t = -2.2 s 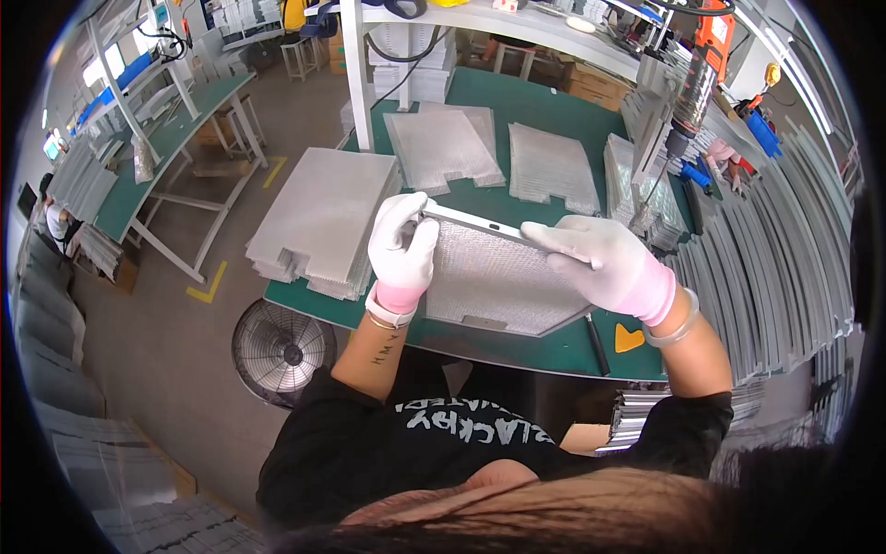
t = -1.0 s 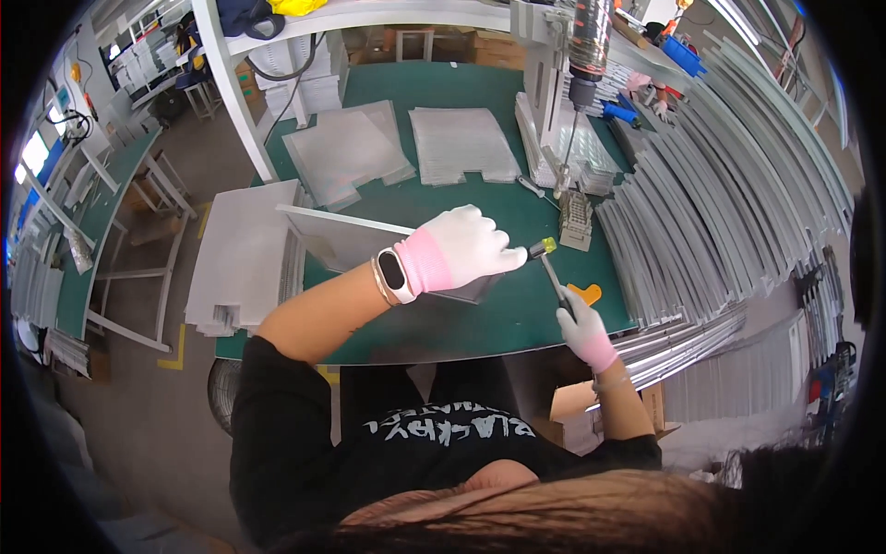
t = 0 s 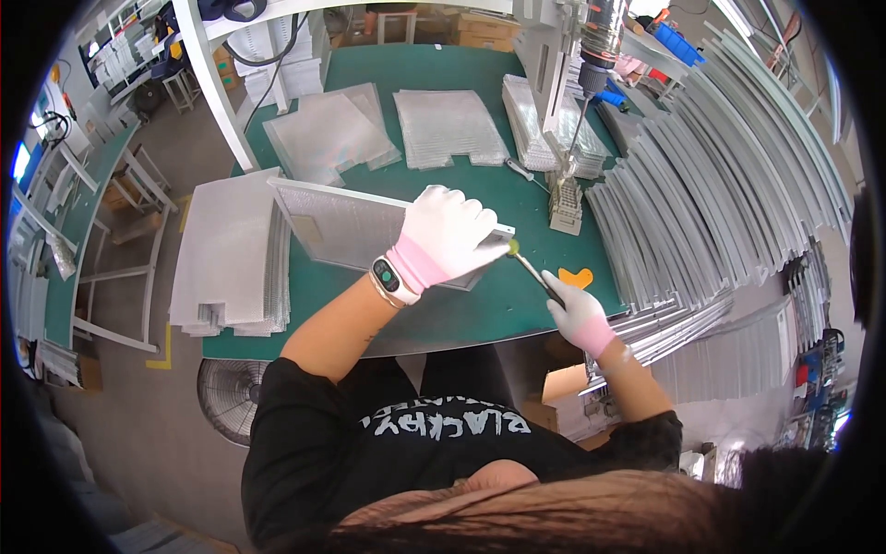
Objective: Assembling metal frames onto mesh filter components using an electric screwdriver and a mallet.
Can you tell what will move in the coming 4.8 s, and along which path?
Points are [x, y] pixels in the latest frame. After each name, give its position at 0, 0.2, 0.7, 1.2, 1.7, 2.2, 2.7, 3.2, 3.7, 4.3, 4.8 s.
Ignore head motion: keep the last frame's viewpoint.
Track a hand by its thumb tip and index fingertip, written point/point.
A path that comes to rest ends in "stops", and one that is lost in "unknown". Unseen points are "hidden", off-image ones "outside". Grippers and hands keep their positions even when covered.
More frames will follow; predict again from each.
orange electric screwdriver with screw feeder: [599, 35] [599, 35] [607, 79] [623, 111] [580, 118] [582, 150] [604, 151] [612, 168] [648, 128] [628, 108] [592, 85]
left hand: [502, 247]/[476, 234] [509, 246]/[477, 244] [510, 233]/[489, 236] [508, 275]/[512, 220] [493, 277]/[498, 239] [491, 276]/[500, 232] [497, 268]/[498, 236] [498, 269]/[488, 243] [509, 268]/[491, 250] [504, 244]/[497, 247] [500, 242]/[503, 233]
right hand: [553, 303]/[550, 267] [586, 168]/[614, 129] [630, 18]/[610, 13] [678, 69]/[657, 35] [631, 104]/[601, 66] [619, 129]/[584, 85] [634, 124]/[597, 86] [621, 145]/[596, 120] [689, 82]/[648, 67] [670, 67]/[625, 59] [622, 51]/[574, 57]

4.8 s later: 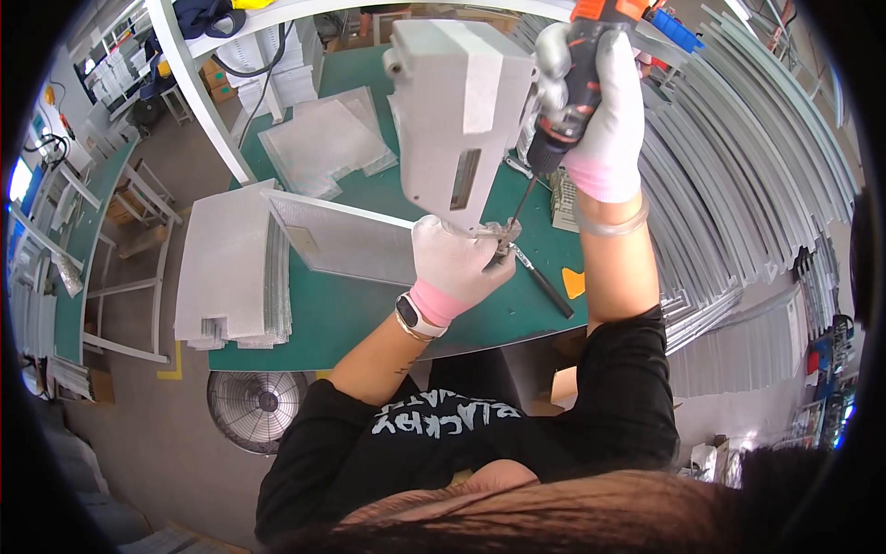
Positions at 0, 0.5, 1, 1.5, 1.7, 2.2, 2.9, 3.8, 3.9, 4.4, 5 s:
metal-framed mesh filter: [365, 242] [338, 250] [289, 210] [372, 237] [357, 262] [401, 336] [480, 374] [486, 379] [486, 379] [492, 381] [410, 312]
orange electric screwdriver with screw feeder: [579, 83] [509, 99] [483, 111] [558, 108] [612, 120] [560, 171] [515, 214] [502, 274] [507, 276] [514, 285] [643, 47]
left hand: [498, 248]/[502, 239] [498, 247]/[501, 245] [500, 260]/[488, 246] [498, 264]/[486, 252] [487, 321]/[464, 319] [364, 341]/[347, 319] [455, 368]/[446, 356] [461, 382]/[464, 356] [464, 385]/[465, 358] [467, 388]/[463, 361] [383, 223]/[376, 205]
right hand: [616, 40]/[563, 50] [546, 71]/[462, 47] [520, 119]/[412, 101] [583, 77]/[496, 50] [649, 56]/[584, 52] [608, 128]/[535, 60] [565, 181]/[489, 216] [530, 290]/[468, 222] [535, 298]/[468, 229] [544, 310]/[473, 233] [635, 26]/outside

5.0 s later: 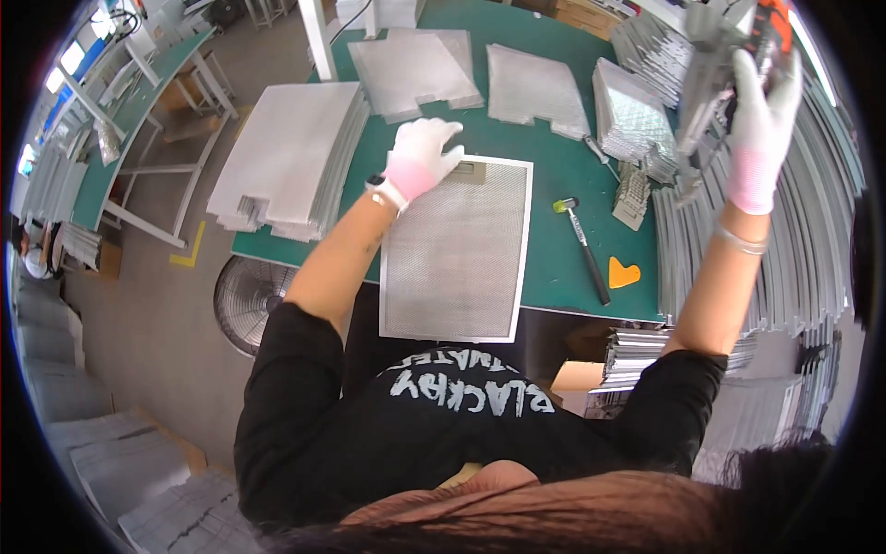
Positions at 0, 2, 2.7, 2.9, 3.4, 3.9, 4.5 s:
metal-framed mesh filter: [454, 249] [464, 255] [466, 239] [505, 284] hidden hidden hidden
mallet with yellow-green tip: [584, 247] [496, 177] [581, 211] stops
orange electric screwdriver with screw feeder: [748, 62] outside stops
notched fine mesh sheet: [284, 152] [284, 152] [284, 152] [284, 152] [284, 152] [285, 142] [249, 66]
left hand: [461, 150]/[458, 132] [330, 267]/[302, 203] [388, 314]/[392, 300] [379, 316]/[389, 300] [309, 186]/[283, 166] [309, 191]/[273, 177] [237, 173]/[233, 161]
right hand: [742, 49]/[760, 27] [517, 224]/[513, 193] [582, 254]/[614, 212] [602, 310]/[622, 257] unknown

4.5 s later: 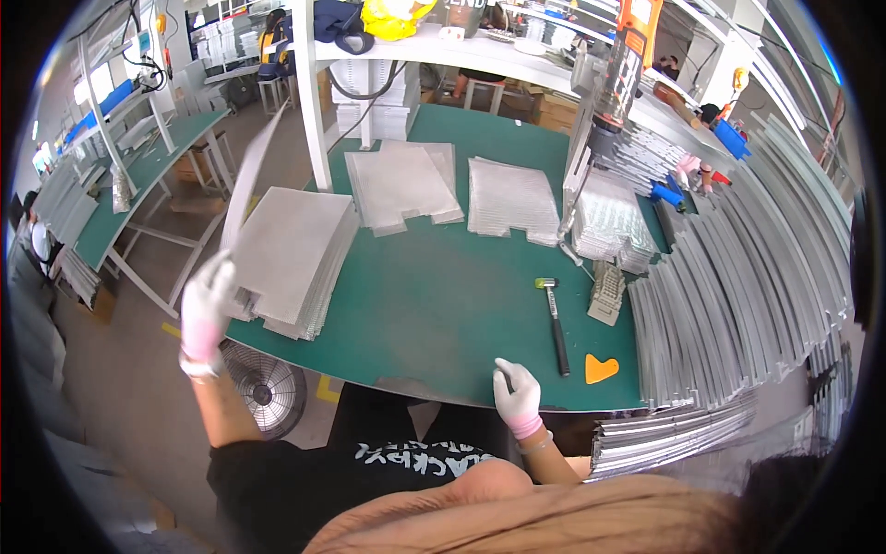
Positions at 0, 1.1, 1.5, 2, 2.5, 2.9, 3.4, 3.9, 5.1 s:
notched fine mesh sheet: [249, 180] [411, 317] [412, 317] [422, 318] [419, 328] [417, 315] hidden hidden hidden
notched fine mesh sheet: hidden [407, 182] [406, 182] [424, 170] [437, 176] [416, 304] [421, 325] [422, 327] [434, 313]
left hand: [235, 268]/[232, 254] [398, 359]/[386, 323] [397, 357]/[387, 324] [399, 354]/[389, 321] [389, 349]/[381, 317] [365, 358]/[347, 320] [375, 366]/[367, 336] [375, 369]/[367, 342] [369, 354]/[346, 309]
right hand: [501, 373]/[501, 361] [433, 213]/[446, 203] [432, 213]/[447, 202] [438, 164]/[448, 150] [511, 225]/[522, 205] [485, 372]/[504, 343] [485, 377]/[485, 357] [482, 379]/[482, 361] [497, 196]/[521, 190]

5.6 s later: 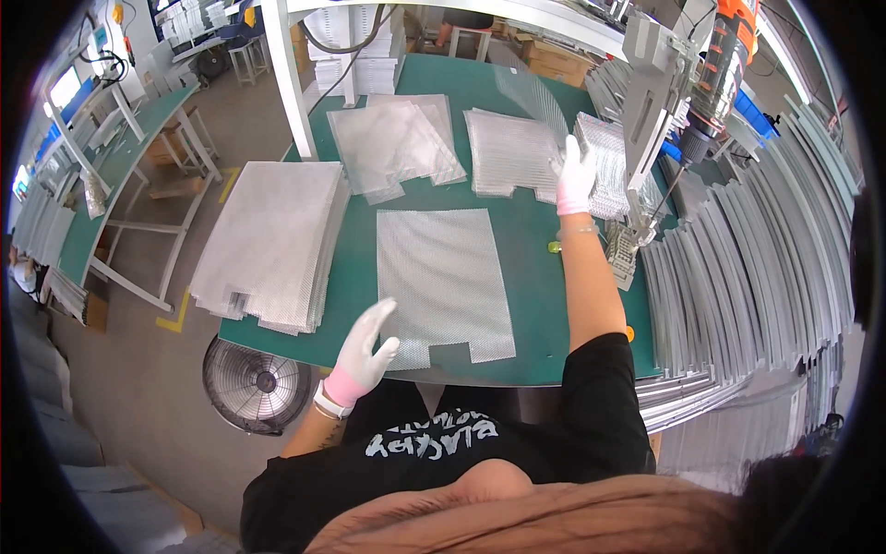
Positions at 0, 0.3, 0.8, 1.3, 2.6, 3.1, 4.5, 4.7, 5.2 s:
notched corrugated mesh sheet: [533, 104] [453, 198] [436, 277] [453, 281] [442, 277] [442, 282] [445, 287] [445, 287] hidden
notched corrugated mesh sheet: [533, 104] [461, 198] [451, 282] [537, 192] [604, 237] [604, 237] [459, 264] [443, 282] [442, 279]
left hand: [400, 343]/[395, 305] [426, 296]/[434, 265] [394, 337]/[378, 294] [404, 322]/[389, 282] [401, 339]/[393, 310] [398, 335]/[393, 308] [405, 341]/[390, 298] [402, 340]/[371, 299] [403, 330]/[377, 291]
right hand: [568, 141]/[577, 140] [474, 297]/[508, 248] [505, 326]/[530, 280] [567, 287]/[594, 251] [495, 333]/[523, 289] [491, 333]/[504, 303] [541, 313]/[547, 283] [505, 328]/[519, 293] [487, 325]/[505, 293]

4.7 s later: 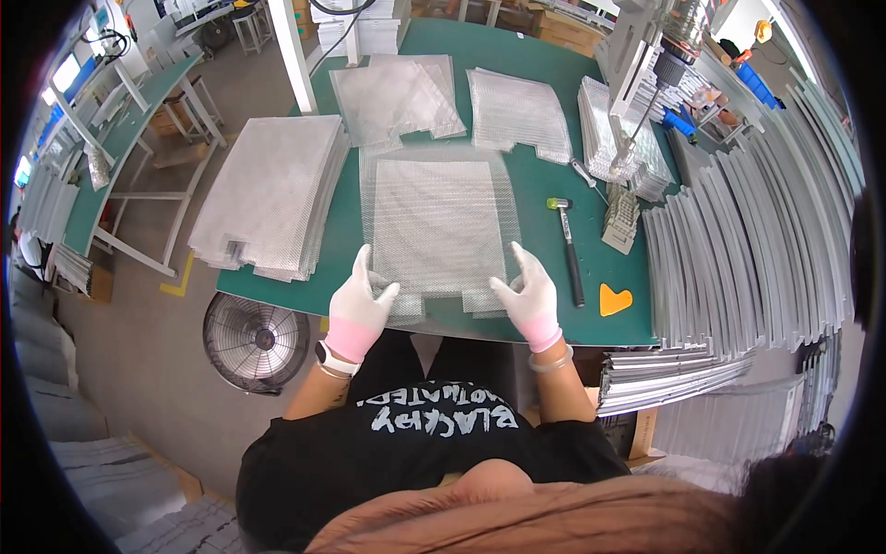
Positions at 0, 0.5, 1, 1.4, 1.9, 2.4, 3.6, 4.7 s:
notched fine mesh sheet: hidden hidden hidden [397, 97] [389, 101] [395, 71] [437, 228] [438, 230]
left hand: [395, 287]/[365, 246] [398, 280]/[372, 240] [397, 284]/[370, 242] [394, 281]/[391, 245] [398, 285]/[395, 254] [402, 282]/[398, 251] [397, 293]/[378, 256] [396, 294]/[379, 259]
right hand: [499, 280]/[515, 246] [483, 279]/[501, 248] [482, 280]/[500, 249] [474, 225]/[479, 205] [423, 127]/[441, 118] [448, 61]/[445, 41] [501, 285]/[507, 261] [515, 259]/[517, 247]

